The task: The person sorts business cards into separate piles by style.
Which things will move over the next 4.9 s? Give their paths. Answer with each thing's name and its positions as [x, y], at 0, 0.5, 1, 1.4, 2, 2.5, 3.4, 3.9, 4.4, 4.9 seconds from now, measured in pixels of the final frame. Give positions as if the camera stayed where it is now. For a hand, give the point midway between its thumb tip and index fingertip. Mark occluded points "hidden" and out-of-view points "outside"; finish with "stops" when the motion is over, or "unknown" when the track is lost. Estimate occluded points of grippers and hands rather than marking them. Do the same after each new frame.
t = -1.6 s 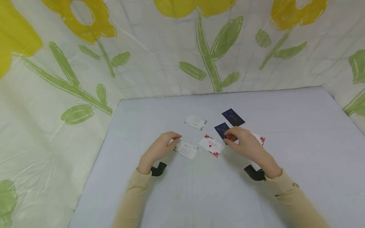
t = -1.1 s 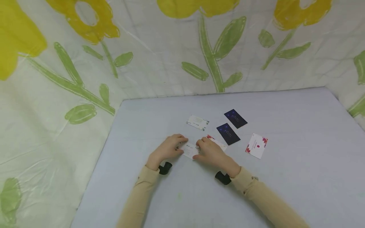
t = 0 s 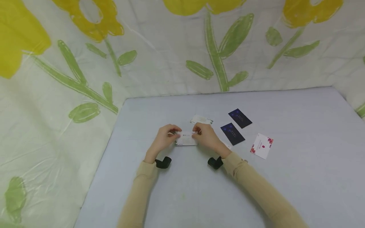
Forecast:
white business card with red flowers: [226, 145] [226, 145] [226, 145] [226, 145] [222, 145] [220, 148] [192, 132] [187, 136] stops
left hand: [178, 134] [179, 133] [179, 134] [196, 129] [214, 139] [211, 143] [181, 127] [178, 133] stops
right hand: [191, 134] [191, 134] [192, 135] [208, 123] [222, 148] [220, 150] [198, 129] [193, 133] stops

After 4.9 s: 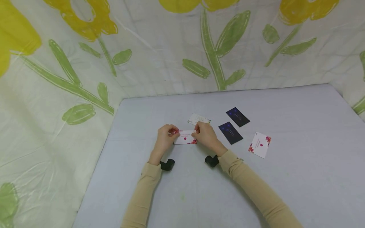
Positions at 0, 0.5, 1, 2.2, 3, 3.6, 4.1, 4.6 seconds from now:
white business card with red flowers: [185, 137] [185, 137] [185, 137] [207, 138] [210, 140] stops
right hand: [192, 133] [193, 133] [192, 133] [214, 134] [216, 136] stops

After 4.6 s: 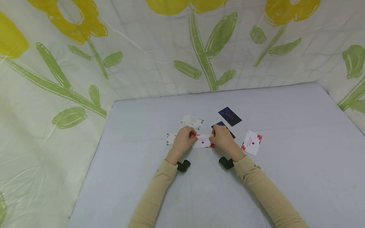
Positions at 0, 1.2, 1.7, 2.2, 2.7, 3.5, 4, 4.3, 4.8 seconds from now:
white business card with green leaves: [192, 122] [192, 122] [192, 122] [193, 122] [193, 122] [182, 125] [177, 135] stops
left hand: [194, 137] [192, 133] [185, 115] [186, 117] [186, 119] [173, 122] [167, 132] stops
right hand: [210, 136] [209, 134] [201, 120] [196, 125] [196, 124] [190, 122] [183, 131] stops

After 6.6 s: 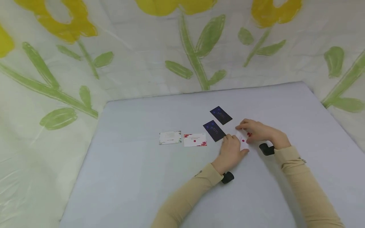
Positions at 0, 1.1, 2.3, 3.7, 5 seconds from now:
white business card with red flowers: [242, 139] [238, 135] [191, 139] [200, 139] [200, 139]
left hand: [239, 146] [228, 133] [184, 134] [197, 124] [212, 121]
right hand: [240, 135] [241, 126] [201, 133] [215, 123] [224, 127]

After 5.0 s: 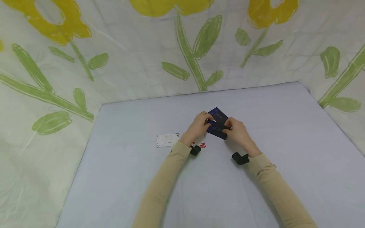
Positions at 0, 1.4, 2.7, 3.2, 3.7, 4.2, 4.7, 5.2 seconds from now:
dark blue business card: [217, 130] [223, 139] [222, 141] [222, 141] [222, 141] hidden hidden hidden
dark blue business card: [218, 115] [218, 115] [222, 118] [221, 119] [222, 123] [222, 138] stops
left hand: [210, 122] [211, 136] [217, 110] [213, 115] [212, 119] [211, 135] stops
right hand: [222, 128] [227, 134] [222, 121] [223, 122] [229, 120] [228, 133] stops

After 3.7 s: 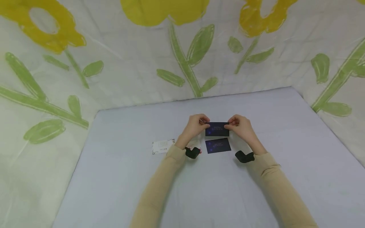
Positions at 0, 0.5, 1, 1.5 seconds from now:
dark blue business card: [217, 129] [218, 144] stops
left hand: [208, 124] [207, 140] stops
right hand: [224, 125] [224, 138] stops

